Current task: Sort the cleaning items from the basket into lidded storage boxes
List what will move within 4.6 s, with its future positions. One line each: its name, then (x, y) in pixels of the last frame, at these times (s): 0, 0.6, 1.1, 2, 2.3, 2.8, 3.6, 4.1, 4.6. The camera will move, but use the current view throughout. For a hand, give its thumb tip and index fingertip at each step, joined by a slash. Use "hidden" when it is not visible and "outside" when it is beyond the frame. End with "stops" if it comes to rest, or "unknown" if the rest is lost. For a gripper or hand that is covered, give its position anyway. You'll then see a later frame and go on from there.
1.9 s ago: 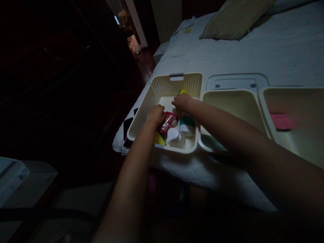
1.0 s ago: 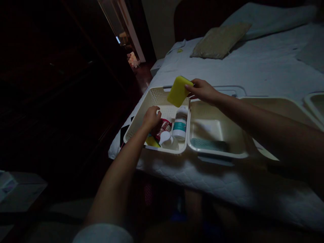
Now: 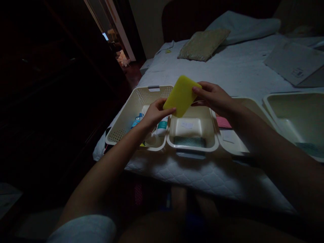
yellow sponge with green scouring side: (182, 96) (177, 103) (184, 106) (190, 116) (190, 130) (188, 133) (188, 143) (187, 146) (188, 143)
left hand: (178, 109)/(173, 103) (166, 113)/(167, 107) (177, 122)/(176, 105) (183, 126)/(183, 110) (183, 135)/(184, 127) (183, 136)/(183, 131) (180, 144)/(181, 143) (179, 145)/(182, 145) (179, 144)/(181, 142)
right hand: (190, 86)/(188, 90) (196, 86)/(192, 96) (192, 102)/(192, 99) (199, 126)/(197, 113) (201, 137)/(198, 126) (199, 138)/(193, 133) (199, 147)/(194, 142) unknown

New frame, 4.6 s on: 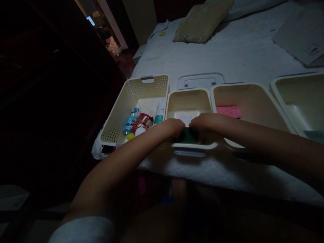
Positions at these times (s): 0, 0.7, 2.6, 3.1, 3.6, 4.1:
white disinfectant bottle with teal label: (160, 113) (160, 113) (160, 113) (154, 111) (146, 107) (132, 102)
left hand: (177, 139)/(178, 137) (142, 106)/(141, 98) (131, 120)/(133, 118) (131, 120)/(134, 117) (131, 119)/(133, 116) (135, 111)/(133, 105)
right hand: (193, 135)/(193, 133) (157, 108)/(155, 101) unknown

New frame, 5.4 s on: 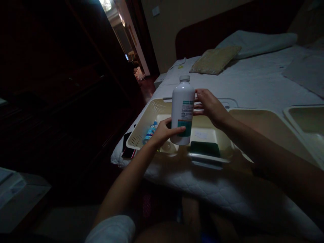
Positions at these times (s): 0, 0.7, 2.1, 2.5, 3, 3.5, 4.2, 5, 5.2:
white disinfectant bottle with teal label: (183, 111) (197, 107) (190, 113) (202, 113) (210, 110) (206, 115) (209, 117) (257, 104) outside
left hand: (186, 127)/(182, 121) (195, 131)/(181, 120) (198, 124)/(197, 126) (207, 134)/(194, 128) (207, 138)/(196, 129) (206, 140)/(198, 131) (206, 141)/(202, 131) (249, 134)/(235, 124) (302, 132)/(280, 120)
right hand: (195, 88)/(189, 93) (194, 93)/(201, 92) (207, 87)/(205, 91) (202, 96)/(204, 99) (212, 91)/(207, 96) (207, 93)/(206, 99) (207, 98)/(208, 101) (234, 109)/(251, 85) (290, 98)/(322, 66)

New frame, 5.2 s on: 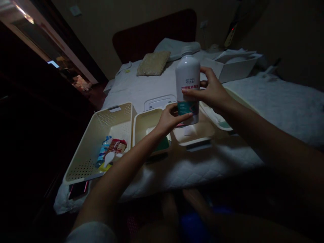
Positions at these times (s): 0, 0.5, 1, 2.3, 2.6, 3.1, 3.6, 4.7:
white disinfectant bottle with teal label: (188, 88) (238, 82) (233, 103) (225, 116) (224, 115) (218, 120) stops
left hand: (193, 114)/(186, 108) (230, 116)/(225, 111) (231, 134)/(216, 133) (232, 135)/(220, 134) (230, 132)/(220, 130) (181, 110)/(180, 110) (119, 122)/(118, 117) (103, 146)/(103, 142)
right hand: (181, 93)/(191, 69) (223, 88)/(234, 66) (224, 105)/(229, 92) (217, 118)/(221, 108) (217, 113)/(220, 109) (196, 103)/(195, 94) (136, 119)/(133, 111) (107, 137)/(103, 134)

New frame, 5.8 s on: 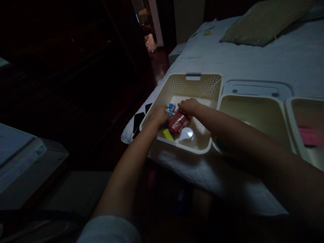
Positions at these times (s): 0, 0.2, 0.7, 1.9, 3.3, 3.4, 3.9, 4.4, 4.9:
white spray trigger head with tube: (180, 108) (177, 103) (197, 37) outside outside outside outside outside outside
left hand: (167, 113)/(169, 111) (167, 113)/(169, 112) (173, 106)/(172, 102) (221, 113)/(222, 114) unknown
right hand: (181, 109)/(181, 108) (182, 106)/(180, 103) (191, 57)/(188, 43) (316, 82)/(316, 80) outside outside outside outside outside

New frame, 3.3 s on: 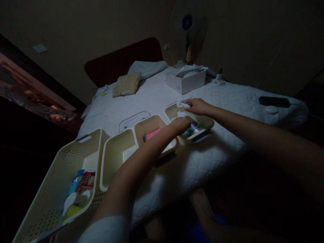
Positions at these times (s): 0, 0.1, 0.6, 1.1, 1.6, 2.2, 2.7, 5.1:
white spray trigger head with tube: (183, 105) (182, 107) (184, 114) (182, 114) (182, 115) (181, 112) hidden hidden
right hand: (185, 109)/(184, 105) (185, 111)/(184, 109) (186, 118)/(187, 115) (185, 117)/(187, 112) (185, 116)/(187, 116) (186, 113)/(187, 115) (172, 113)/(173, 111) unknown

